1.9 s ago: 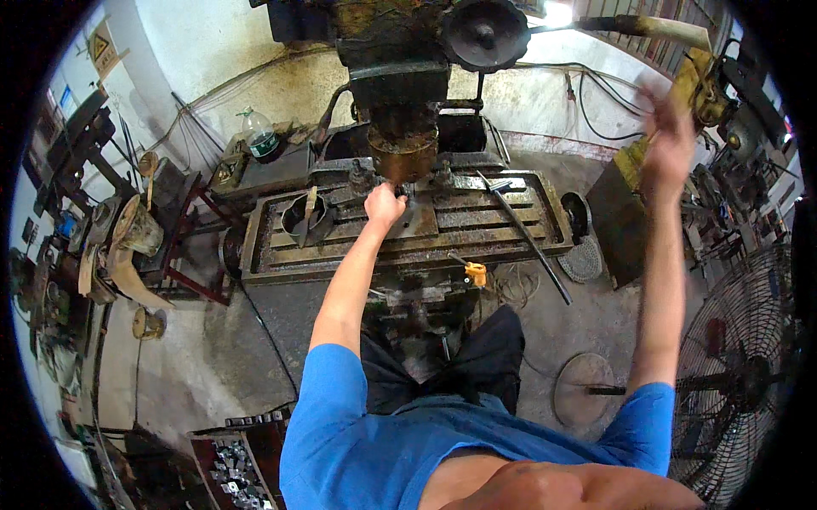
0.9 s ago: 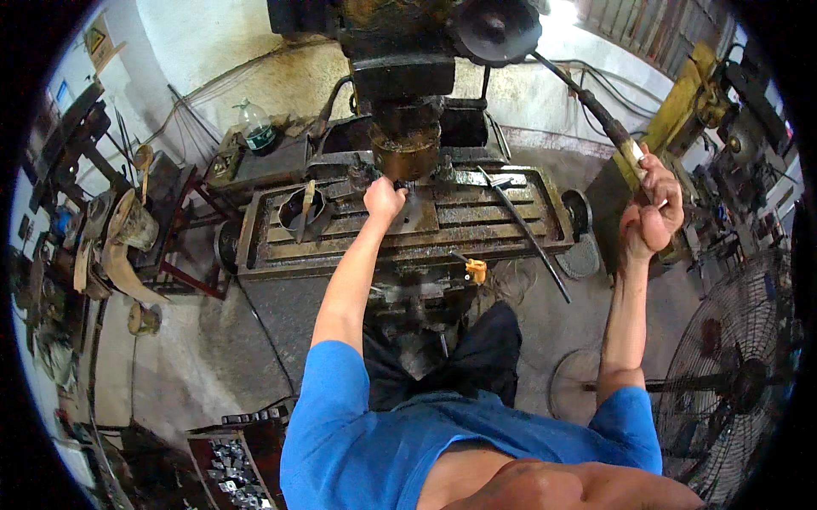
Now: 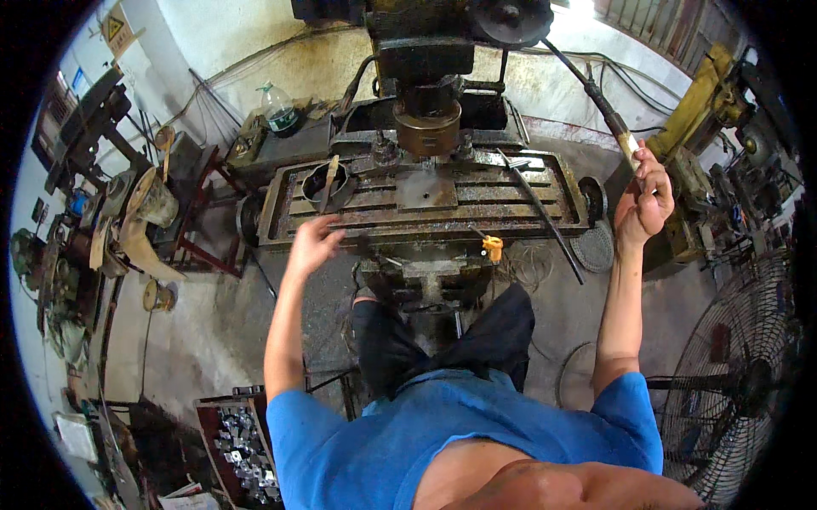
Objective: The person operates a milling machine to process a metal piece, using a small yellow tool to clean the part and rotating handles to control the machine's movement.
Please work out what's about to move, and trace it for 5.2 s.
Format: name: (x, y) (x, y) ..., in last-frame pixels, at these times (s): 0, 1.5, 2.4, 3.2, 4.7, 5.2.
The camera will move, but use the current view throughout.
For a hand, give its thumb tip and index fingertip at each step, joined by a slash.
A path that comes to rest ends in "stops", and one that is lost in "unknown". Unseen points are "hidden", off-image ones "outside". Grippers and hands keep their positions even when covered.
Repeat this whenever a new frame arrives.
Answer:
yellow air blow gun: (492, 247) (492, 247) (492, 247) (520, 209) (477, 254) (491, 233)
long feed lever with pale grip: (604, 108) (634, 101) (641, 23) stops
small metal block: hidden hidden (208, 309) (219, 323) (412, 218) (422, 186)
left hand: (342, 234)/(340, 221) (240, 429)/(232, 428) (213, 316)/(207, 309) (211, 329)/(216, 322) (415, 201)/(410, 205) (423, 192)/(420, 179)
right hand: (642, 191)/(645, 191) (673, 137)/(670, 118) (657, 193)/(655, 173) (513, 248)/(505, 227) (506, 278)/(510, 272) (500, 247)/(493, 238)

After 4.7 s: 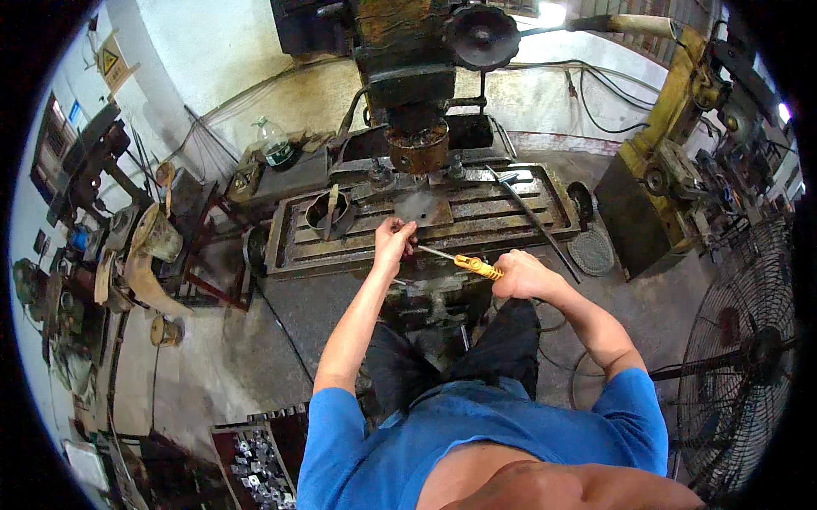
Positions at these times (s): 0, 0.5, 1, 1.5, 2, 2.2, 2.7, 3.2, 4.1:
yellow air blow gun: (475, 265) (487, 245) (490, 258) stops
long feed lever with pale grip: (600, 23) (600, 23) (600, 23) (586, 24) (577, 81) (573, 90) (576, 85) (571, 90) (570, 95)
small metal block: (411, 238) (417, 208) (424, 192) (418, 187) (417, 189) (419, 188) (417, 189) (416, 188) hidden
left hand: (412, 222)/(407, 226) (419, 213)/(415, 202) (422, 198)/(421, 189) (422, 191)/(411, 187) (422, 192)/(408, 193) (423, 193)/(409, 193) (422, 192)/(409, 194) (421, 193)/(409, 191) (337, 231)/(327, 211)
right hand: (504, 284)/(507, 279) (497, 257)/(489, 250) (525, 268)/(518, 257) (689, 43)/(667, 3) (657, 138)/(648, 118) (645, 158)/(642, 140) (651, 145)/(647, 126) (641, 153)/(639, 137) (633, 167)/(630, 143)

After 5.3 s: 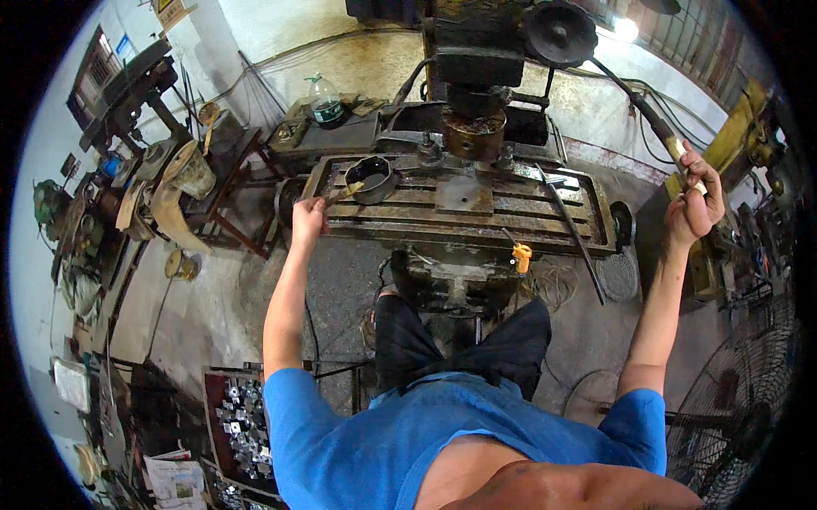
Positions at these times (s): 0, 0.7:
wooden-handled brush: (340, 195) (437, 164)
left hand: (320, 199)/(325, 201) (438, 168)/(438, 168)

